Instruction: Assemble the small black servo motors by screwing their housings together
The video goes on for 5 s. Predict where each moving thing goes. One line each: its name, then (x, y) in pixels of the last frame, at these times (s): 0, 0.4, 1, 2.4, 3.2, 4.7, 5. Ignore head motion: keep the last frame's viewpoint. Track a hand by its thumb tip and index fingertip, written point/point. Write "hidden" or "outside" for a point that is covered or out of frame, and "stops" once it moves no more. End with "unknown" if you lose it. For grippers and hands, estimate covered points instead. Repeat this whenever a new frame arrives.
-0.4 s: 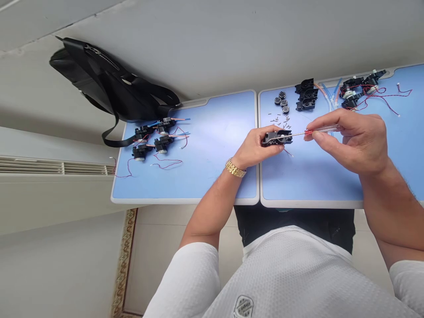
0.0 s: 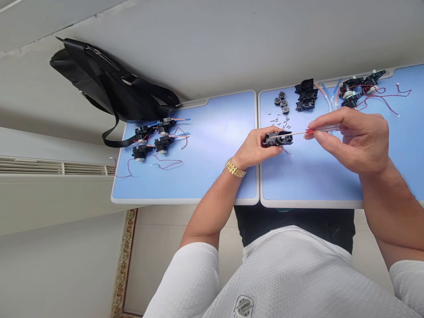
black servo motor with red wire: (278, 139) (278, 139) (278, 141) (276, 126) (280, 128) stops
screwdriver with clear and red handle: (307, 133) (307, 134) (306, 134) (318, 125) stops
left hand: (282, 151)/(287, 141) (282, 150)/(287, 140) (281, 152)/(288, 142) (278, 139)/(285, 118) (271, 138)/(285, 116) (278, 130)/(289, 116) (276, 129)/(289, 116)
right hand: (311, 134)/(309, 132) (311, 137)/(307, 132) (309, 137)/(305, 132) (325, 119)/(320, 121) (323, 113)/(321, 123) stops

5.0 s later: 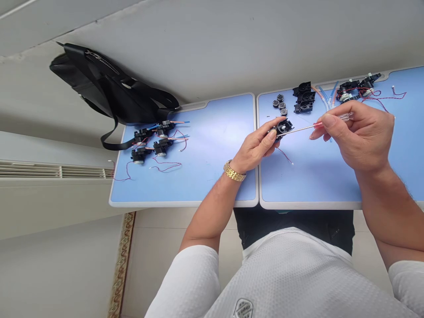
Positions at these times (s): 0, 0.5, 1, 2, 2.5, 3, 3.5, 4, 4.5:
screwdriver with clear and red handle: (315, 125) (318, 126) (316, 129) (313, 133) (312, 136) (311, 136) stops
left hand: (274, 131)/(287, 119) (274, 133)/(287, 119) (275, 134)/(287, 121) (270, 127)/(287, 121) (274, 126)/(287, 123) (277, 129)/(287, 128) stops
right hand: (320, 115)/(318, 124) (322, 115)/(321, 125) (320, 120)/(319, 126) (320, 127)/(316, 134) (316, 133)/(315, 138) (317, 131)/(307, 140) (316, 134)/(308, 139) (315, 135)/(306, 143) (310, 139)/(313, 141)

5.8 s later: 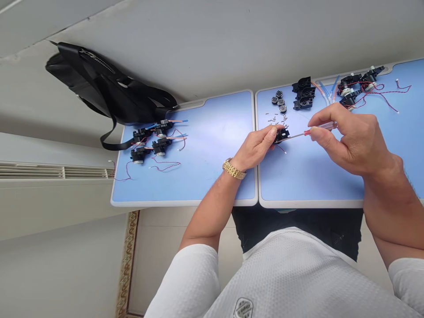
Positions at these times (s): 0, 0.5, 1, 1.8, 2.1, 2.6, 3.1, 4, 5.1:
right hand: (308, 132)/(310, 131) (304, 135)/(306, 127) (301, 138)/(312, 138) (303, 135)/(305, 133) (305, 132)/(311, 137) (305, 134)/(304, 135) stops

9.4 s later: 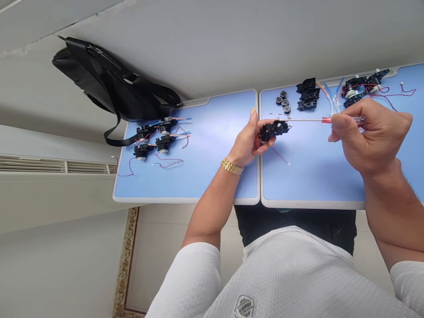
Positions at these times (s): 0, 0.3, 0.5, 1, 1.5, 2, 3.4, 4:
black servo motor with red wire: (274, 130) (273, 130) (274, 126) (278, 139) (277, 145) (275, 145) (252, 122) (268, 135)
screwdriver with clear and red handle: (324, 120) (324, 116) (324, 110) (322, 111) (321, 113) (316, 115) (304, 126) (313, 117)
left hand: (262, 112)/(285, 129) (264, 111)/(284, 127) (271, 120)/(282, 122) (289, 155)/(291, 133) (290, 160)/(294, 143) (288, 157)/(289, 142) (263, 132)/(265, 117) (281, 143)/(280, 131)
right hand: (333, 114)/(334, 133) (332, 111)/(330, 126) (330, 109)/(326, 112) (323, 113)/(315, 107) (325, 113)/(316, 114) (322, 118)/(312, 117) (308, 129)/(299, 126) (322, 118)/(310, 118)

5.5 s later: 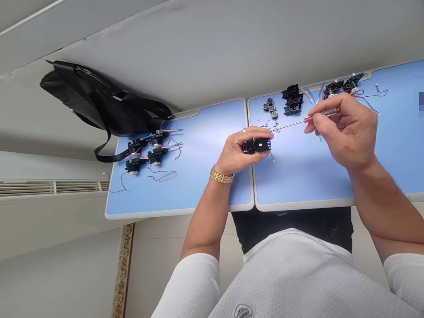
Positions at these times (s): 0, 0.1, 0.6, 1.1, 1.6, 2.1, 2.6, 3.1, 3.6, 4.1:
screwdriver with clear and red handle: (307, 120) (307, 121) (305, 121) (302, 124) (305, 122) (303, 122) (308, 126) (297, 135) (295, 135) (294, 136)
right hand: (315, 115)/(309, 121) (314, 115)/(310, 121) (311, 113)/(305, 121) (306, 121)/(300, 124) (311, 117)/(304, 122) (306, 120)/(303, 121) (313, 122)/(306, 126) (297, 137)/(295, 140) (297, 138)/(292, 141) (297, 138)/(291, 142)

